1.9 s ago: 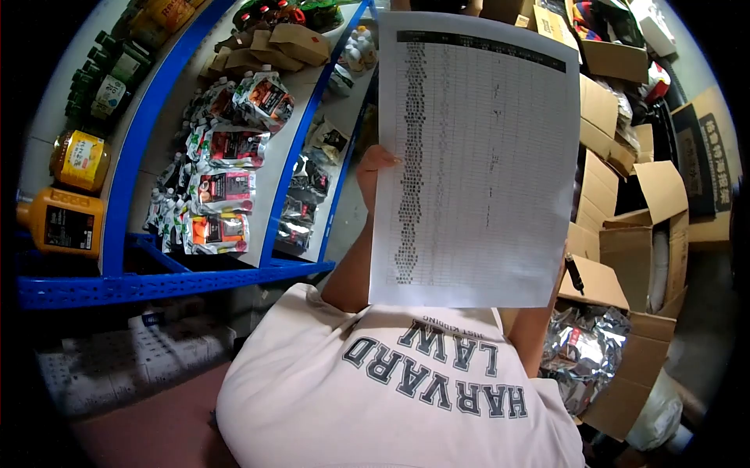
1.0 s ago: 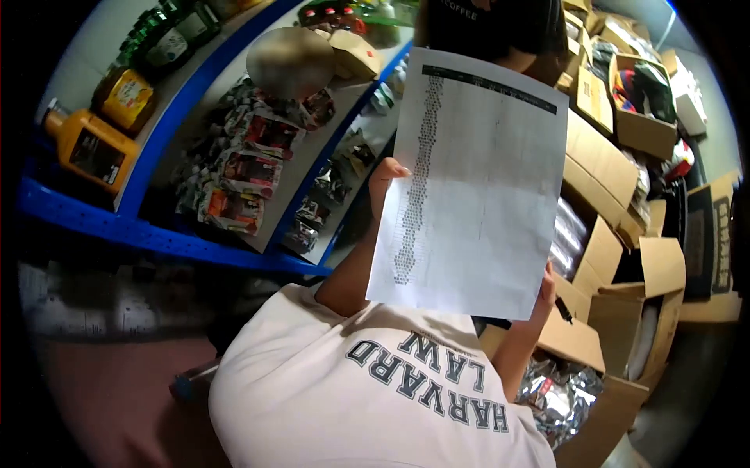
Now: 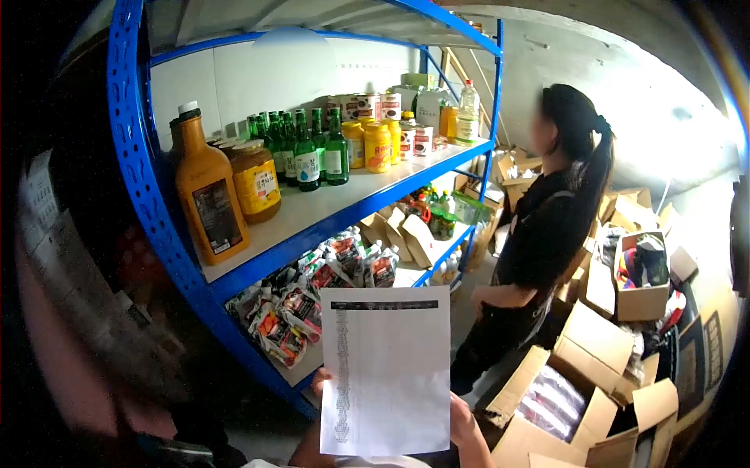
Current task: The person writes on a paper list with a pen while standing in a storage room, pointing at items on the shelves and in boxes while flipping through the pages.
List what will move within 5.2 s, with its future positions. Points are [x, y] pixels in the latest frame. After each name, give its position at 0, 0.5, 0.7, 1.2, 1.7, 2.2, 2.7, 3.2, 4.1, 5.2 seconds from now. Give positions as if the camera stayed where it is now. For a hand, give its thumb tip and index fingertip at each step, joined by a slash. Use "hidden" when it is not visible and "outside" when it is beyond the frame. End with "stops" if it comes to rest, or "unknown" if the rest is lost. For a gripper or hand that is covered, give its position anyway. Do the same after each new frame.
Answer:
printed paper list: [386, 372] [345, 381] [334, 377] [345, 374] [343, 382] [347, 392] [386, 385] [406, 375] [385, 389] [366, 352]
black pen: [489, 424] [408, 419] [415, 418] [435, 416] [431, 426] [425, 439] [454, 436] [471, 425] [455, 439] [455, 412]
left hand: [339, 381]/[354, 377] [299, 380]/[313, 377] [293, 377]/[307, 374] [295, 375]/[308, 369] [291, 377]/[305, 371] [297, 381]/[311, 376] [330, 374]/[347, 369] [351, 368]/[368, 363] [327, 381]/[344, 375] [302, 379]/[314, 355]
right hand: [452, 396]/[435, 395] [412, 410]/[387, 412] [397, 411]/[371, 411] [407, 399]/[395, 396] [393, 411]/[389, 412] [392, 427]/[391, 426] [426, 421]/[422, 420] [447, 409]/[442, 412] [425, 423]/[423, 426] [432, 377]/[428, 378]

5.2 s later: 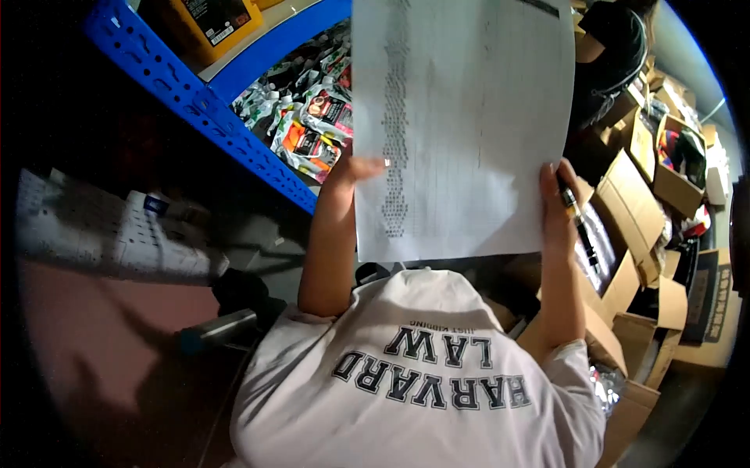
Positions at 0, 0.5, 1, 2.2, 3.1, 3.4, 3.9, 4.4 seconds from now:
printed paper list: [463, 117] [440, 124] [462, 133] [458, 99] [430, 76] [417, 62] [373, 36] [346, 48]
black pen: [577, 220] [587, 206] [596, 218] [602, 189] [576, 152] [575, 118] [539, 40] [545, 53]
left hand: [367, 168]/[379, 130] [346, 200]/[363, 156] [368, 203]/[385, 177] [366, 206]/[365, 220] [375, 231]/[364, 122] [404, 222]/[348, 108] [452, 150]/[445, 126] [452, 143]/[421, 123]
right hand: [549, 164]/[539, 167] [547, 152]/[537, 145] [560, 164]/[552, 156] [616, 193]/[584, 189] [568, 153]/[527, 128] [535, 107]/[520, 98] [500, 43]/[499, 40] [603, 68]/[569, 37]

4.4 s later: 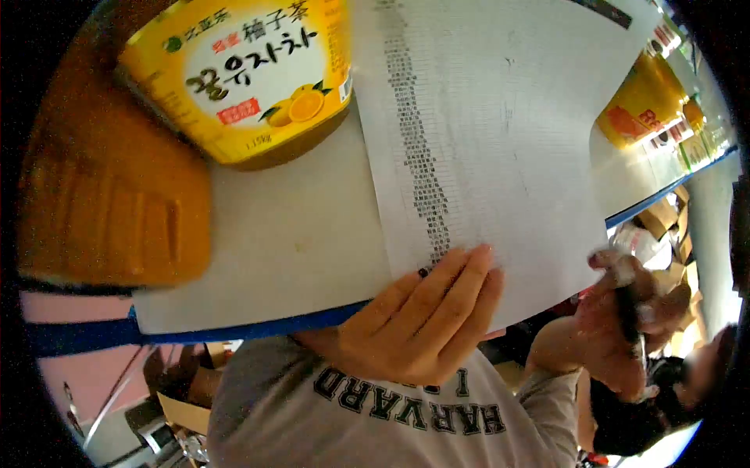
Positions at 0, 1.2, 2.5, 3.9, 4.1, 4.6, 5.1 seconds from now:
printed paper list: [492, 135] [507, 115] [506, 154] [500, 153] [500, 147] [516, 126] [510, 138]
black pen: [630, 322] [575, 127] [616, 149] [626, 150] [612, 159] [589, 257] [558, 278]
left hand: [488, 316]/[483, 279] [509, 285]/[515, 260] [517, 281]/[524, 259] [523, 277]/[531, 259] [523, 284]/[525, 261] [532, 260]/[518, 251] [537, 293]/[518, 282]
right hand: [647, 382]/[659, 330] [466, 149]/[530, 183] [553, 156]/[585, 185] [584, 142]/[598, 164] [625, 150]/[609, 142] [561, 236]/[589, 249] [519, 283]/[555, 280]

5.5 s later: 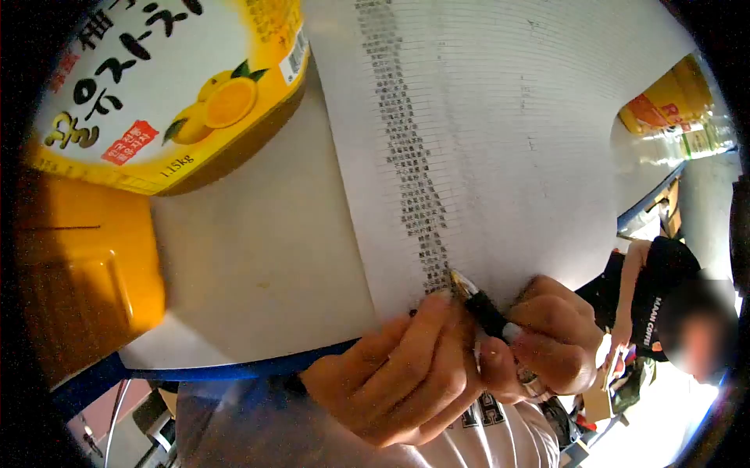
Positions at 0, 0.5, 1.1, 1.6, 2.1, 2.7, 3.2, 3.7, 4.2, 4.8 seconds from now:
printed paper list: [492, 129] [496, 129] [497, 129] [518, 150] [527, 158] [538, 142] [542, 137] [544, 132] [560, 126] [594, 124]
black pen: [516, 351] [522, 360] [510, 364] [509, 367] [515, 365] [528, 351] [536, 346] [537, 348] [555, 346] [542, 380]
left hand: [476, 355]/[452, 342] [472, 350]/[450, 342] [452, 435]/[440, 403] unknown
right hand: [470, 340]/[509, 345] [479, 332]/[519, 346] [479, 336]/[503, 356] [484, 335]/[511, 356] [492, 328]/[513, 353] [504, 317]/[527, 342] [512, 312]/[538, 332] [511, 314]/[536, 331] [523, 309]/[549, 324] [534, 356]/[528, 359]

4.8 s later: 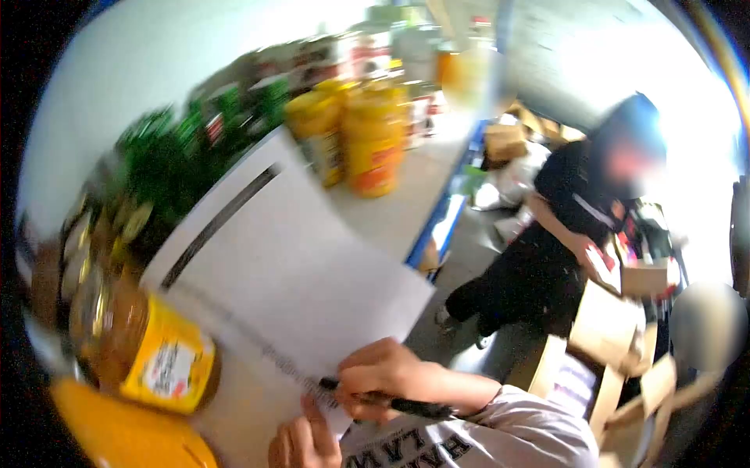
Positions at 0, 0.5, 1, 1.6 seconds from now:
printed paper list: [281, 287] [341, 314] [438, 411] [518, 464]
black pen: [393, 402] [513, 349] [547, 430] outside
left hand: [313, 424]/[313, 407] [337, 445]/[345, 422] outside outside
right hand: [351, 398]/[368, 400] [522, 322]/[499, 301] [545, 380]/[480, 372] outside

